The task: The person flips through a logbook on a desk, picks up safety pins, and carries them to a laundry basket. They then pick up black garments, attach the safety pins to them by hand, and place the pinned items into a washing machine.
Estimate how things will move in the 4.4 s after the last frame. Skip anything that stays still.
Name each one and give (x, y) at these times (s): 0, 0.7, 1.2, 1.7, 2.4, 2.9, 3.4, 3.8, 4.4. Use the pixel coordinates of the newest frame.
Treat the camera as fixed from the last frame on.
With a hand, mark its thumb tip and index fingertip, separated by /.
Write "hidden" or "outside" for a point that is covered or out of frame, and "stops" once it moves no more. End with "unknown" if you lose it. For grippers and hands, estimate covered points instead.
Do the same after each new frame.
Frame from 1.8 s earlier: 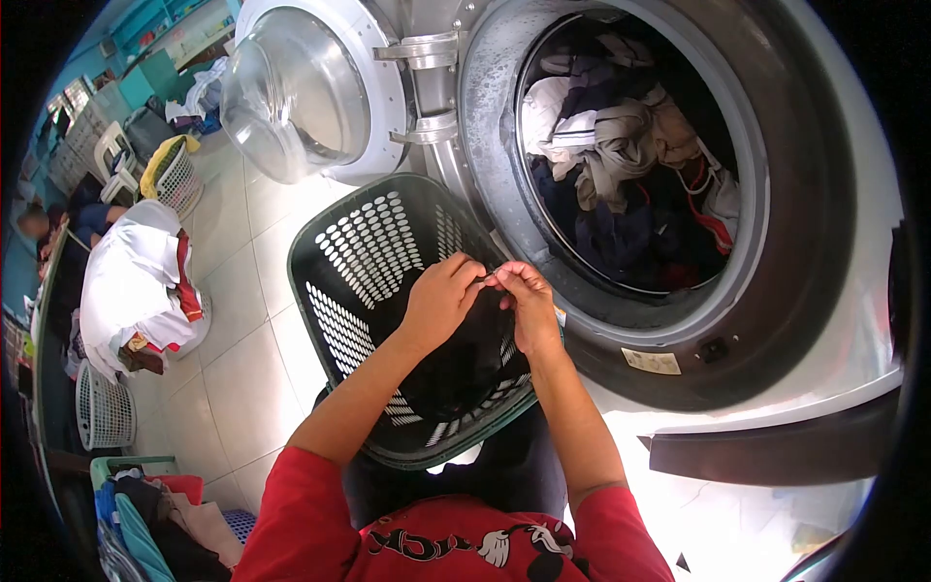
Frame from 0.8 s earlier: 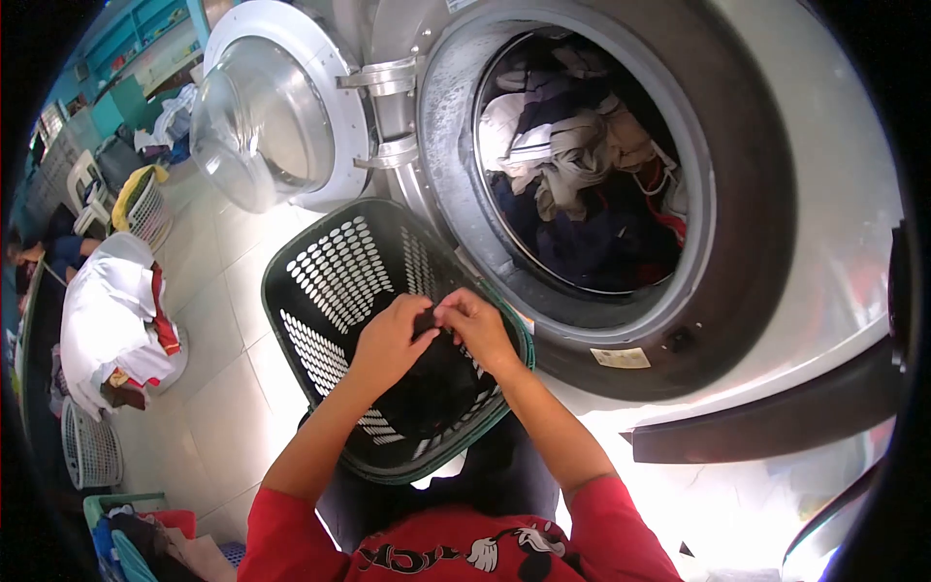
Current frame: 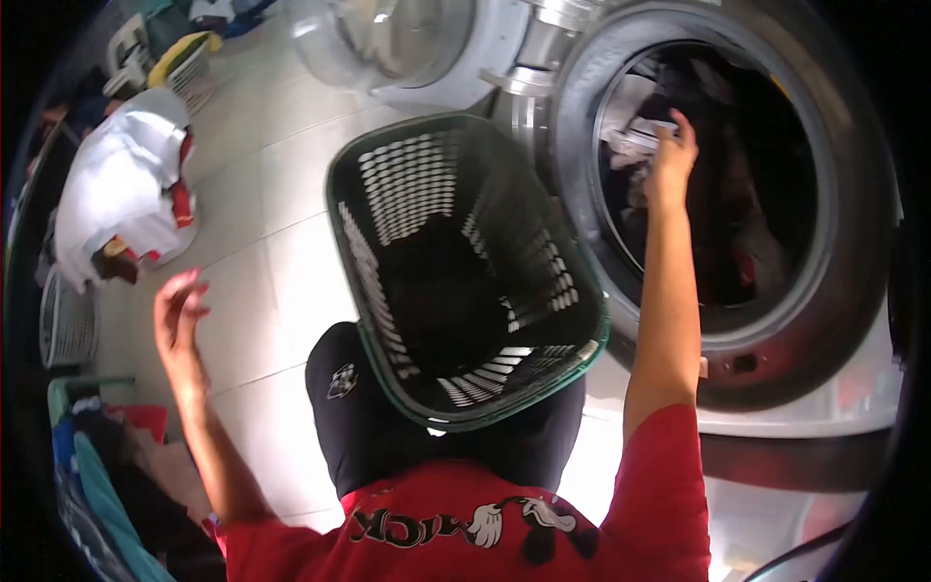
small metal safety pin: hidden hidden hidden hidden hidden (540, 241) (570, 265) (582, 261) (574, 265)
left hand: (188, 297)/(187, 276) (208, 342)/(211, 328) (314, 389)/(313, 383) (326, 395)/(324, 396) (302, 357)/(308, 360) (524, 251)/(539, 248) (505, 273)/(507, 266) (488, 299)/(493, 290) (461, 295)/(462, 278)
right hand: (653, 127)/(669, 114) (657, 198)/(665, 201) (510, 225)/(499, 208) (498, 254)/(482, 239) (460, 270)/(444, 248) (543, 248)/(534, 237) (582, 264)/(584, 258) (593, 262)/(592, 259) (588, 258)/(583, 260)

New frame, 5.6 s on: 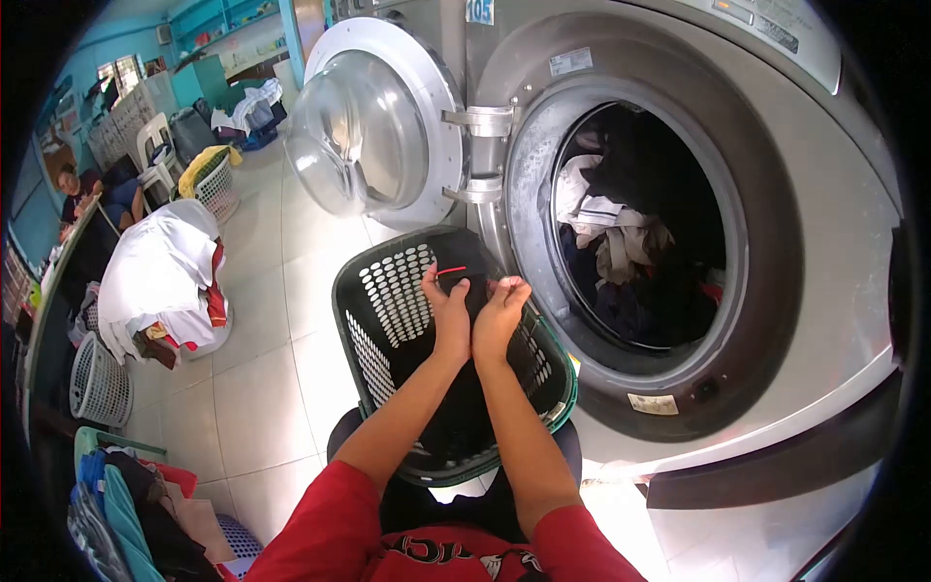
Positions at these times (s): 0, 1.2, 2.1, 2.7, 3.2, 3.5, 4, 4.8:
black arm sleeve with red trim: (463, 276) (428, 323) (452, 329) (441, 320) (440, 310) (474, 308) (445, 306) (462, 301)
left hand: (465, 280)/(436, 260) (405, 306)/(421, 303) (441, 327)/(432, 310) (420, 313)/(432, 288) (423, 305)/(416, 280) (465, 325)/(456, 296) (435, 300)/(423, 274) (453, 299)/(441, 276)
right hand: (508, 280)/(506, 282) (577, 315)/(574, 318) (455, 313)/(451, 312) (450, 311)/(456, 300) (451, 310)/(459, 290) (493, 284)/(493, 270) (456, 303)/(467, 273) (471, 300)/(486, 270)

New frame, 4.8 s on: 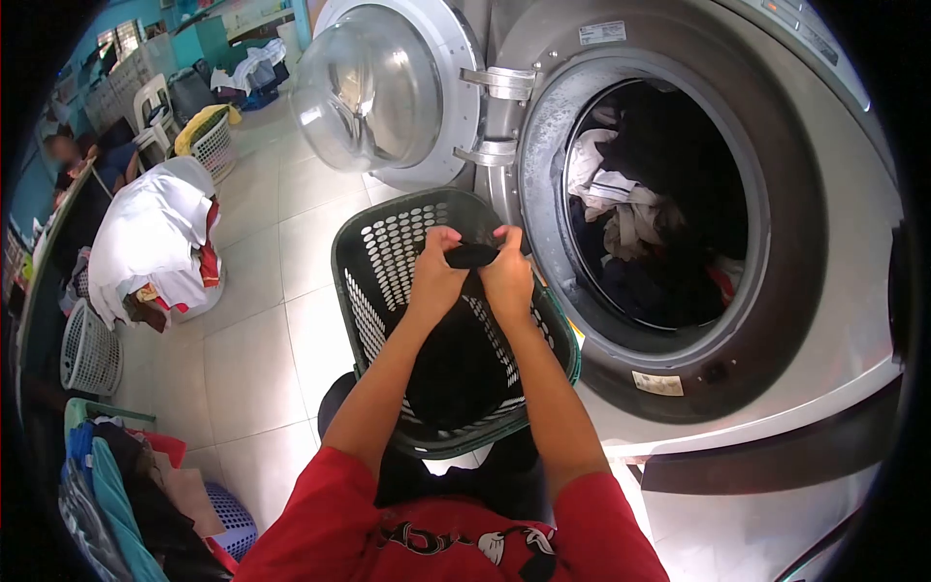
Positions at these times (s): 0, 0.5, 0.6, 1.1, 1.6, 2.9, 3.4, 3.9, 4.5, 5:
black arm sleeve with red trim: (471, 263) (454, 263) (460, 264) (460, 258) (491, 296) (467, 235) (452, 245) (447, 247) (487, 314) (465, 311)
left hand: (462, 261)/(452, 236) (450, 245)/(426, 220) (456, 259)/(439, 231) (445, 254)/(424, 227) (481, 304)/(505, 276) (348, 257)/(368, 246) (332, 277)/(322, 242) (306, 293)/(241, 224) (471, 255)/(470, 245) (469, 265)/(466, 259)
right hand: (481, 263)/(498, 233) (463, 268)/(473, 240) (467, 268)/(486, 238) (459, 265)/(483, 235) (485, 226)/(478, 243) (596, 173)/(590, 183) (604, 170)/(598, 176) (579, 179)/(575, 181) (510, 222)/(503, 221) (571, 294)/(587, 288)

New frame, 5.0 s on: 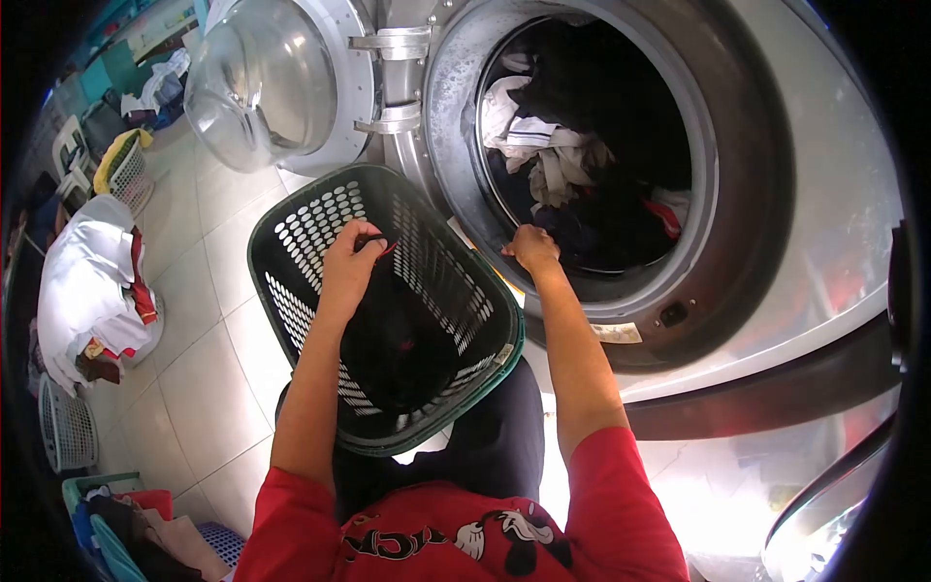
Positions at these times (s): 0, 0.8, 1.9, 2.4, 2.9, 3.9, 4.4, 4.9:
black arm sleeve with red trim: (387, 294) (395, 303) (393, 298) (398, 294) (396, 294) (419, 271) (433, 259) (438, 246)
black arm sleeve with red trim: hidden hidden hidden hidden hidden hidden (422, 365) (378, 290)
left hand: (382, 244)/(378, 238) (395, 258)/(391, 253) (390, 249)/(385, 243) (393, 249)/(386, 243) (392, 249)/(384, 243) (386, 233)/(388, 229) (420, 363)/(413, 347) (380, 273)/(384, 254)
right hand: (503, 252)/(519, 243) (508, 235)/(515, 234) (405, 251)/(404, 245) (412, 244)/(412, 242) (410, 243)/(409, 242) (450, 212)/(449, 213) (460, 208)/(460, 209) (492, 203)/(491, 204)

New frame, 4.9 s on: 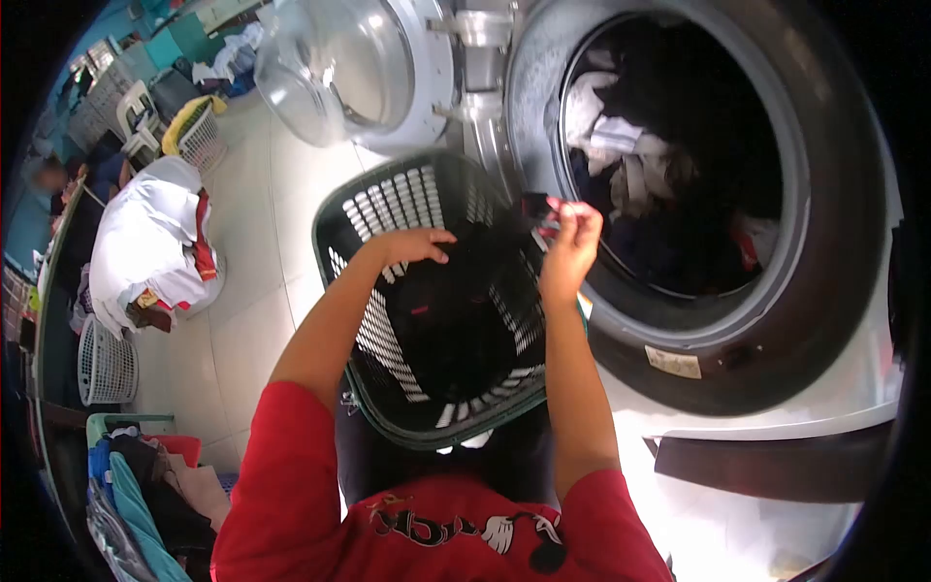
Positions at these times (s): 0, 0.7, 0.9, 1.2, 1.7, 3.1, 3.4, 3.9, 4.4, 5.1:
black arm sleeve with red trim: (509, 244) (542, 247) (541, 249) (527, 254) stops
black arm sleeve with red trim: (444, 279) (441, 252) (445, 261) (448, 269) (418, 276) (422, 269) (411, 272) (433, 255) (418, 254) (420, 258)
left hand: (447, 262)/(454, 243) (430, 227)/(427, 200) (437, 238)/(436, 212) (442, 238)/(440, 216) (407, 229)/(424, 230) (399, 259)/(385, 216) (388, 252)/(386, 228) (416, 265)/(414, 219) (406, 251)/(397, 218) (406, 237)/(389, 212)
right hand: (570, 207)/(570, 207) (606, 239)/(615, 235) (607, 237)/(615, 232) (580, 232)/(586, 219) (445, 294)/(428, 260) (443, 247)/(442, 234) (422, 261)/(426, 241) (460, 239)/(454, 217) (431, 232)/(448, 205) (429, 256)/(436, 220)

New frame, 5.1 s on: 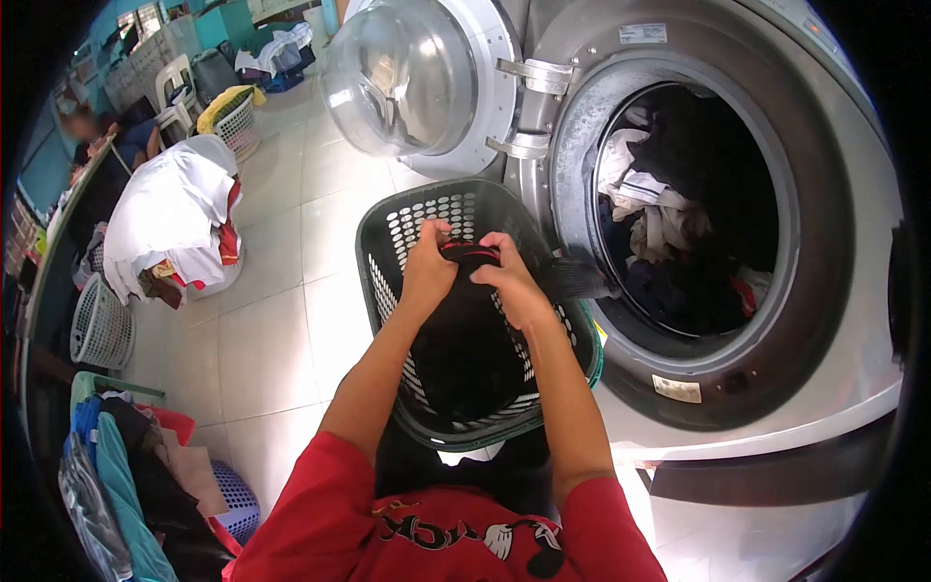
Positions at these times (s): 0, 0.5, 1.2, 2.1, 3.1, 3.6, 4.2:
black arm sleeve with red trim: (467, 274) (468, 274) (478, 271) (486, 260) (479, 268) (479, 284) (466, 273)
left hand: (455, 253)/(444, 227) (456, 269)/(461, 232) (473, 251)/(457, 225) (482, 266)/(462, 241) (470, 264)/(455, 229) (463, 280)/(472, 252) (459, 301)/(484, 262)
right hand: (479, 272)/(487, 241) (489, 264)/(489, 231) (486, 276)/(500, 243) (497, 257)/(512, 240) (493, 260)/(507, 233) (495, 231)/(490, 244) (495, 222)/(482, 226)

